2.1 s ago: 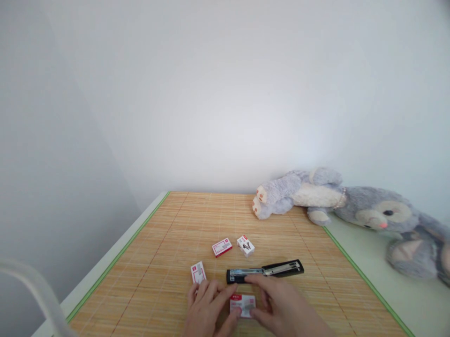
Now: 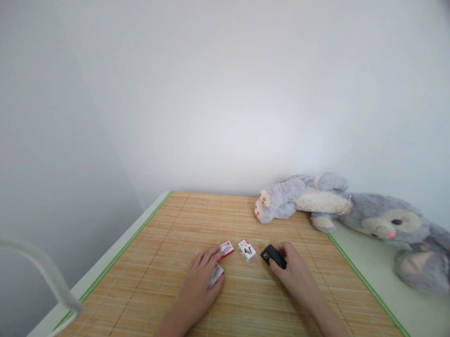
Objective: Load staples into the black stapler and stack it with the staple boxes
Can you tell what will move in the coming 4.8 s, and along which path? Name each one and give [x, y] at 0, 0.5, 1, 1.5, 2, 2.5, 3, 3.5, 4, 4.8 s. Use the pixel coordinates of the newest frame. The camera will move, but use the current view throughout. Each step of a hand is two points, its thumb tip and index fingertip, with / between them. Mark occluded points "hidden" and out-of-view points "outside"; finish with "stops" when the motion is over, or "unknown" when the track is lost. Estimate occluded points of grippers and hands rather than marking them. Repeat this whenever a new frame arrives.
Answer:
black stapler: [274, 256] [247, 264] [244, 246] [240, 275] [216, 266] [183, 266] stops
red and white staple box with staple picture: [216, 275] [222, 278] [225, 274] [216, 271] [206, 267] [173, 267] [173, 267] [169, 275] stops
white staple box with red border: [225, 249] [221, 248] [221, 246] [220, 247] [200, 248] [172, 247] stops
small white box with black clip picture: [247, 249] [232, 251] [229, 254] [228, 255] [208, 250] [178, 250] stops
left hand: [219, 274]/[227, 251] [223, 276]/[225, 254] [225, 271]/[225, 251] [221, 270]/[224, 251] [202, 266]/[204, 251] [170, 265]/[174, 251] [170, 265]/[173, 252] [235, 297]/[239, 274] [241, 293]/[240, 263] unknown
right hand: [274, 260]/[275, 256] [250, 267]/[250, 260] [243, 248]/[245, 242] [240, 293]/[241, 275] [221, 295]/[214, 271] [181, 297]/[182, 268] [183, 296]/[183, 267] [248, 296]/[248, 266] unknown

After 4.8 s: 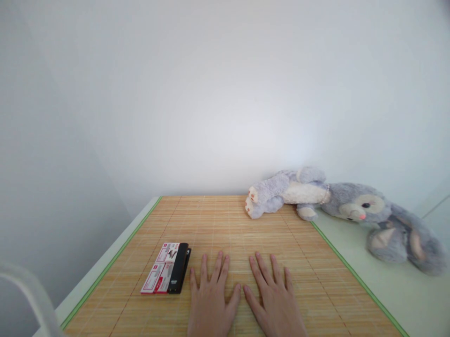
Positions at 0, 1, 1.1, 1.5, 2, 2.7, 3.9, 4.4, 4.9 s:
black stapler: [179, 268] [179, 268] [179, 268] [179, 266] [220, 251] [247, 262] [256, 260] stops
red and white staple box with staple picture: [164, 278] [164, 278] [164, 278] [164, 278] [164, 278] [164, 278] [240, 307] [254, 294] [238, 295]

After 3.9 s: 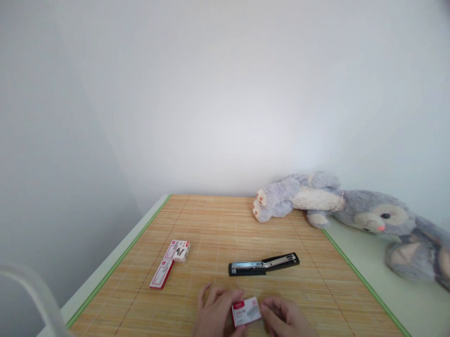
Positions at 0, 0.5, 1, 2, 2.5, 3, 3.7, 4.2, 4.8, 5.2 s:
black stapler: [263, 265] [263, 265] [263, 265] [263, 265] [263, 274] [263, 279] [265, 280] [270, 281] [249, 279] [257, 271]
red and white staple box with staple picture: [246, 311] [260, 299] [244, 299] [259, 303] stops
left hand: [238, 331]/[243, 299] [245, 316]/[245, 292] [246, 316]/[245, 293] [249, 306]/[244, 294] [243, 290]/[243, 275] [242, 293]/[243, 277] [242, 293]/[243, 277] [242, 292]/[242, 277] [242, 291]/[242, 278] [236, 303]/[244, 281]
right hand: [257, 302]/[259, 321] [275, 291]/[279, 298] [257, 297]/[255, 304] [261, 309]/[256, 288] [252, 276]/[248, 276] [251, 281]/[246, 283] [253, 288]/[250, 288] [302, 287]/[293, 273] [253, 286]/[245, 275] [259, 276]/[260, 272]

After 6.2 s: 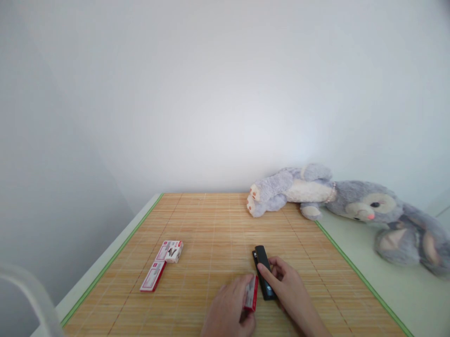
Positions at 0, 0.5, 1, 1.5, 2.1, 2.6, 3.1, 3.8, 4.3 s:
white staple box with red border: [153, 276] [153, 276] [153, 275] [244, 281] [252, 282] [243, 285] stops
white staple box with red border: [163, 250] [163, 250] [163, 250] [163, 250] [163, 250] [160, 259] [244, 285] [253, 282] [253, 282]
small white box with black clip picture: [174, 252] [174, 252] [174, 252] [174, 252] [174, 252] [174, 252] [174, 252] [177, 250] [242, 258]
left hand: [249, 322]/[257, 281] [263, 313]/[257, 269] [160, 277]/[151, 263] [249, 295]/[240, 268] [258, 315]/[252, 263] [159, 268]/[168, 245] [243, 305]/[251, 268] [172, 244]/[173, 241] [240, 253]/[239, 251]
right hand: [261, 265]/[263, 271] [261, 267]/[261, 270] [266, 266]/[264, 263] [265, 267]/[262, 264] [266, 268]/[262, 264] [265, 268]/[262, 260] [265, 267]/[261, 261] [257, 300]/[267, 263] [257, 302]/[258, 267]

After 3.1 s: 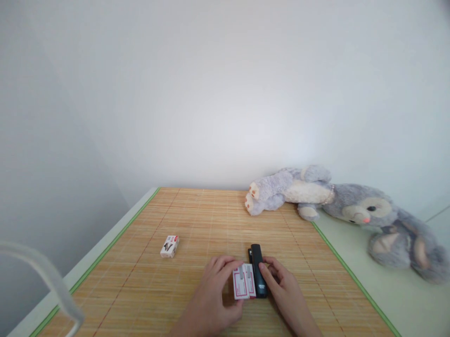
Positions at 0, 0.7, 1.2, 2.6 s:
black stapler: [257, 271] [257, 271] [257, 271] [315, 266]
white staple box with red border: [240, 282] [248, 279] [248, 279] [306, 273]
small white box with black clip picture: [169, 246] [172, 245] [238, 255] [294, 251]
left hand: [239, 303]/[248, 266] [168, 239]/[168, 235] [237, 250]/[236, 248] [298, 282]/[282, 250]
right hand: [262, 265]/[257, 259] [253, 298]/[263, 261] [253, 299]/[254, 264] [319, 295]/[306, 265]

